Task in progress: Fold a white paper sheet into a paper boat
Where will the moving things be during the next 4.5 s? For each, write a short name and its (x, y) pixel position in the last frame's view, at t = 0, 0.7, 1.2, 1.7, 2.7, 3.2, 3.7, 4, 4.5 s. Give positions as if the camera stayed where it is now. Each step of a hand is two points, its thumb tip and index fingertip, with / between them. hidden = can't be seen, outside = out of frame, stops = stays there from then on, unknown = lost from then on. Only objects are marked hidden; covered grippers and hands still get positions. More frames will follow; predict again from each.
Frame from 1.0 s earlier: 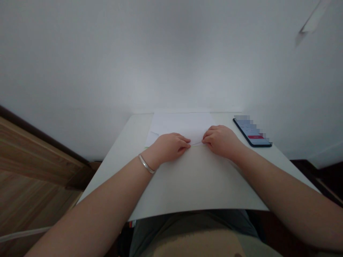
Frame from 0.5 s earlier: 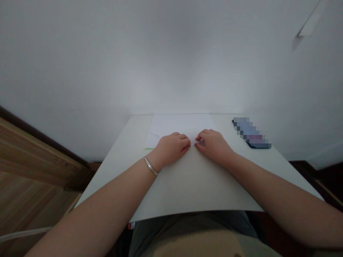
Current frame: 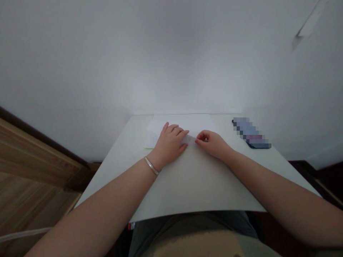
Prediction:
folded white paper sheet: (190, 138) (193, 135) (187, 137) (189, 136) (194, 144) (192, 138) (191, 143) (191, 141) (190, 140)
left hand: (186, 144)/(189, 133) (191, 135)/(190, 136) (176, 140)/(183, 137) (177, 141)/(185, 136) (189, 158)/(192, 155) (185, 148)/(193, 146) (185, 149)/(189, 143) (185, 146)/(189, 139) (187, 145)/(188, 140)
right hand: (196, 141)/(197, 142) (196, 138)/(192, 136) (205, 138)/(198, 134) (205, 137)/(201, 138) (199, 139)/(194, 132) (199, 140)/(195, 130) (200, 140)/(194, 135) (199, 140)/(193, 135) (195, 144)/(190, 142)

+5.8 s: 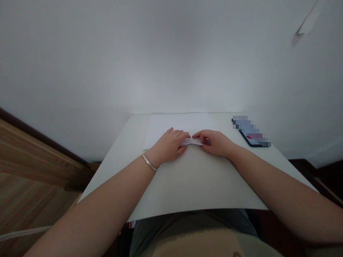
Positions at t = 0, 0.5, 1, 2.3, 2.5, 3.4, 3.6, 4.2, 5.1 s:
folded white paper sheet: (190, 141) (190, 140) (193, 139) (192, 139) (192, 139) (191, 138) (189, 138) (190, 135) (186, 131)
left hand: (185, 146)/(190, 138) (185, 146)/(192, 136) (185, 145)/(190, 144) (188, 145)/(189, 140) (188, 143)/(189, 140) (188, 145)/(190, 144) (189, 145)/(190, 144) (189, 146)/(188, 146) (192, 145)/(197, 140)
right hand: (205, 145)/(203, 146) (198, 144)/(194, 139) (199, 140)/(195, 137) (201, 136)/(199, 132) (202, 136)/(199, 128) (194, 141)/(194, 143) (194, 142)/(194, 141) (198, 139)/(199, 135) (200, 136)/(202, 136)

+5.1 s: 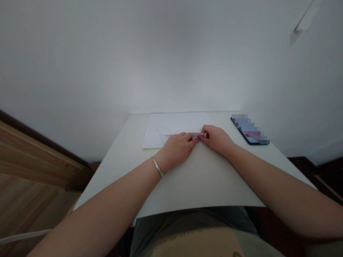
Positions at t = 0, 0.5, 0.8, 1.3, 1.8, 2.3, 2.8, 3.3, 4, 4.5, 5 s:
folded white paper sheet: (186, 132) (188, 132) (188, 133) (188, 133) (188, 133) (188, 134) (190, 136) (192, 138) stops
left hand: (192, 145)/(198, 140) (194, 146)/(196, 141) (194, 146)/(198, 141) (194, 147)/(197, 142) (194, 147)/(197, 143) (193, 148)/(194, 145) (192, 148)/(191, 147) (189, 148)/(193, 148) (187, 149)/(192, 148) (187, 149)/(192, 149) (188, 147)/(192, 146)
right hand: (201, 136)/(202, 137) (202, 134)/(203, 134) (202, 134)/(203, 134) (203, 135)/(204, 135) (203, 143)/(200, 144) (203, 144)/(199, 145) (206, 145)/(200, 144) (208, 143)/(203, 142) (208, 142)/(203, 142) (209, 134)/(202, 135) (200, 140)/(195, 139)

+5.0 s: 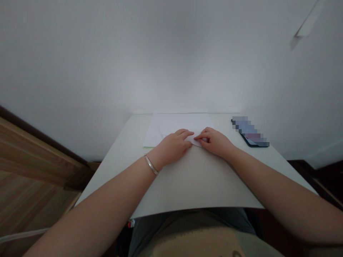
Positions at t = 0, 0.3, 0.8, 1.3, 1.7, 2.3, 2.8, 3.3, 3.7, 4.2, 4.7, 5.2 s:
left hand: (187, 147)/(190, 146) (186, 147)/(191, 141) (185, 142)/(186, 133) (184, 139)/(189, 128) (186, 133)/(191, 131) (185, 136)/(188, 137) (184, 142)/(186, 141) (184, 143)/(187, 143) (186, 148)/(188, 147) (187, 156)/(187, 151) (187, 155)/(190, 147) (186, 155)/(190, 149)
right hand: (199, 140)/(194, 140) (197, 141)/(191, 138) (194, 145)/(194, 138) (194, 142)/(198, 139) (197, 137)/(197, 136) (201, 141)/(198, 139) (201, 146)/(193, 145) (198, 148)/(187, 147) (194, 152)/(192, 151) (194, 149)/(194, 151) (193, 149)/(194, 149) (196, 152)/(190, 157)

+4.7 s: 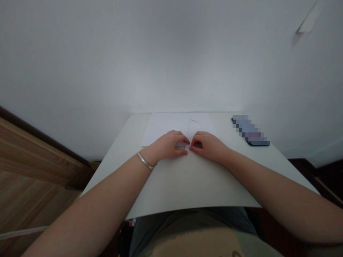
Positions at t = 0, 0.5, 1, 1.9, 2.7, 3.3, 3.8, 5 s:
left hand: (186, 153)/(189, 145) (185, 154)/(189, 147) (184, 154)/(190, 147) (185, 149)/(189, 146) (181, 150)/(190, 148) (184, 146)/(188, 144) (183, 149)/(189, 142) (185, 147)/(188, 138)
right hand: (192, 148)/(193, 148) (195, 151)/(189, 155) (193, 153)/(185, 156) (196, 152)/(188, 153) (199, 149)/(192, 153) (193, 150)/(185, 152) (195, 150)/(184, 151) (204, 136)/(199, 133)

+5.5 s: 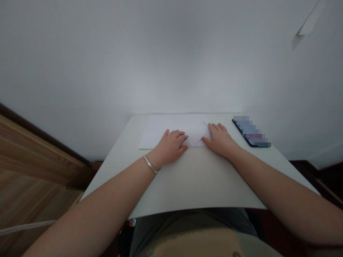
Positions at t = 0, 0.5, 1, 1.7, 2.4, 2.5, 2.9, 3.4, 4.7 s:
folded white paper sheet: (195, 138) (195, 135) (195, 128) (193, 129) (192, 131) (193, 132) (193, 132) (193, 133) (190, 135)
left hand: (186, 146)/(188, 138) (186, 146)/(187, 136) (184, 141)/(188, 128) (195, 142)/(192, 119) (196, 142)/(194, 122) (196, 142)/(194, 123) (191, 142)/(193, 124) (186, 141)/(191, 122) (182, 139)/(190, 128)
right hand: (202, 138)/(209, 125) (201, 138)/(205, 120) (196, 137)/(199, 118) (190, 137)/(188, 119) (191, 137)/(189, 123) (191, 137)/(189, 124) (192, 137)/(190, 124) (196, 138)/(194, 118) (198, 136)/(195, 127)

